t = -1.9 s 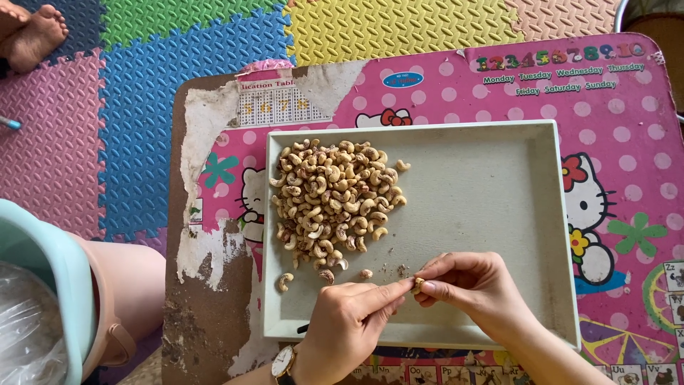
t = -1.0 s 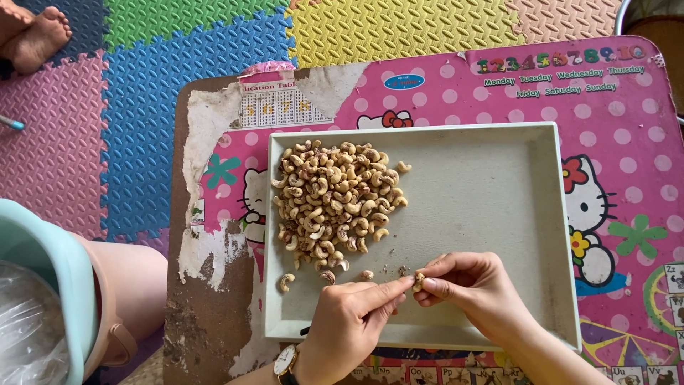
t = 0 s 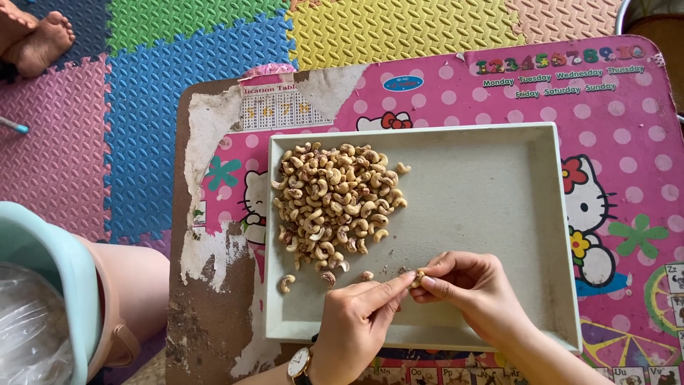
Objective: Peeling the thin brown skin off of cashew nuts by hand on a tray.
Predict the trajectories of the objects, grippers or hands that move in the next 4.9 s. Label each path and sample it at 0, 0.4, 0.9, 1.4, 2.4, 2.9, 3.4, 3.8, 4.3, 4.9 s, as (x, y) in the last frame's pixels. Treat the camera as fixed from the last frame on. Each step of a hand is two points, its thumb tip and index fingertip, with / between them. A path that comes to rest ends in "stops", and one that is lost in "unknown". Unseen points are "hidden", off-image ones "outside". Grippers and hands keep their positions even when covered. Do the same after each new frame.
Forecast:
small black-handled knife: (360, 312) (355, 307) (359, 305) (359, 306) (358, 299) (360, 302) (359, 301) stops

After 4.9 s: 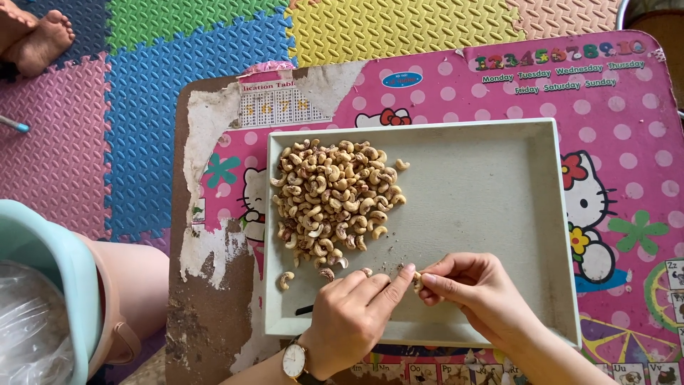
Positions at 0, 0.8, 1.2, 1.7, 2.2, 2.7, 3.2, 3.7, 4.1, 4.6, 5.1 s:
left hand: (393, 290)/(410, 265) (403, 301)/(417, 269) (401, 300)/(417, 268) (398, 297)/(415, 267) (396, 293)/(414, 266) (405, 301)/(413, 267) (403, 298)/(413, 265) (394, 291)/(412, 265) (400, 294)/(412, 266) (404, 302)/(415, 270) (403, 301)/(416, 269)
right hand: (430, 281)/(425, 281) (431, 284)/(422, 275) (431, 286)/(422, 275) (428, 282)/(418, 274) (430, 280)/(418, 273) (430, 284)/(419, 274) (428, 286)/(419, 275) (429, 282)/(417, 277) (431, 280)/(415, 268) (434, 285)/(419, 263) (429, 302)/(421, 274)

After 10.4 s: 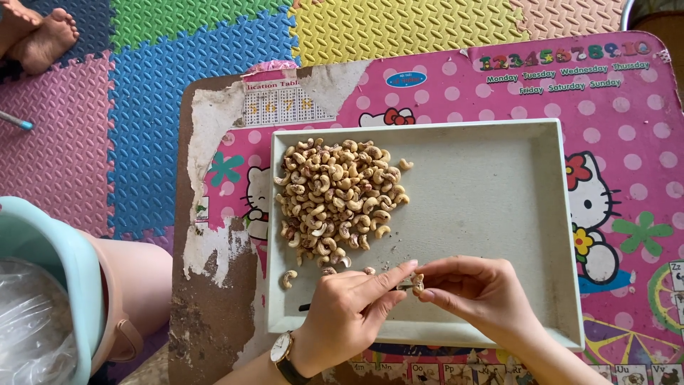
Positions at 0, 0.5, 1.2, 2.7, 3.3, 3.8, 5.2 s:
small black-handled knife: (357, 296) (355, 301) (348, 298) (357, 301) (331, 295) (328, 303) (357, 305)
cashew nut: (418, 283) (418, 285) (419, 294) (419, 287) (518, 196) (514, 165) (514, 165)
cashew nut: (405, 165) (405, 165) (405, 165) (405, 165) (405, 165) (395, 171) (421, 290)
left hand: (400, 296)/(414, 265) (399, 301)/(414, 261) (393, 296)/(418, 270) (401, 292)/(407, 246) (380, 285)/(389, 251) (372, 298)/(378, 272) (400, 309)/(417, 278)
right hand: (428, 300)/(421, 274) (428, 302)/(420, 275) (428, 302)/(419, 282) (427, 300)/(418, 278) (528, 207)/(522, 188) (410, 173)/(402, 161) (430, 285)/(418, 283)

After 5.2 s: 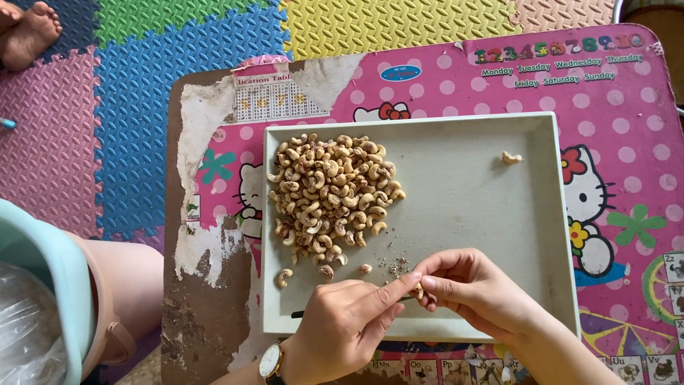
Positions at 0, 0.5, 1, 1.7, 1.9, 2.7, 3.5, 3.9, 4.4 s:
small black-handled knife: (354, 305) (354, 305) (350, 298) (352, 297) (355, 298) (353, 299) (353, 300) (348, 295) (350, 292)
left hand: (397, 308)/(415, 276) (395, 307)/(415, 272) (389, 295)/(411, 264) (394, 296)/(413, 273) (392, 300)/(413, 274) (396, 299)/(410, 266) (395, 298)/(410, 266) (390, 294)/(413, 269) (391, 288)/(413, 268)
right hand: (426, 283)/(414, 281) (424, 283)/(413, 280) (424, 274)/(415, 273) (427, 279)/(411, 269) (425, 281)/(411, 269) (428, 280)/(413, 272) (424, 280)/(410, 272) stops

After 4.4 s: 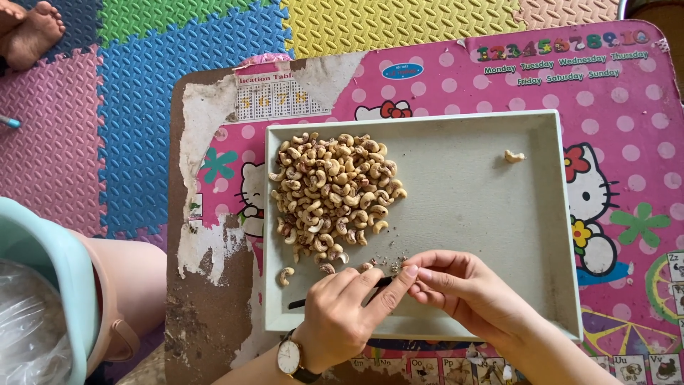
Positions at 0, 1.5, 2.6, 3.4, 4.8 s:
small black-handled knife: (348, 291) (334, 295) (354, 296) (362, 306) (361, 299)
cashew nut: (415, 276) hidden (512, 192) stops
cashew nut: hidden hidden (414, 269) (428, 288) (426, 288)
left hand: (390, 287)/(412, 267) (374, 288)/(367, 281) (383, 300)/(406, 265) (397, 310)/(406, 285) (400, 301)/(409, 280)
right hand: (423, 275)/(407, 267) (499, 193)/(492, 174) (419, 279)/(411, 263) (433, 293)/(425, 277) (426, 284)/(420, 279)

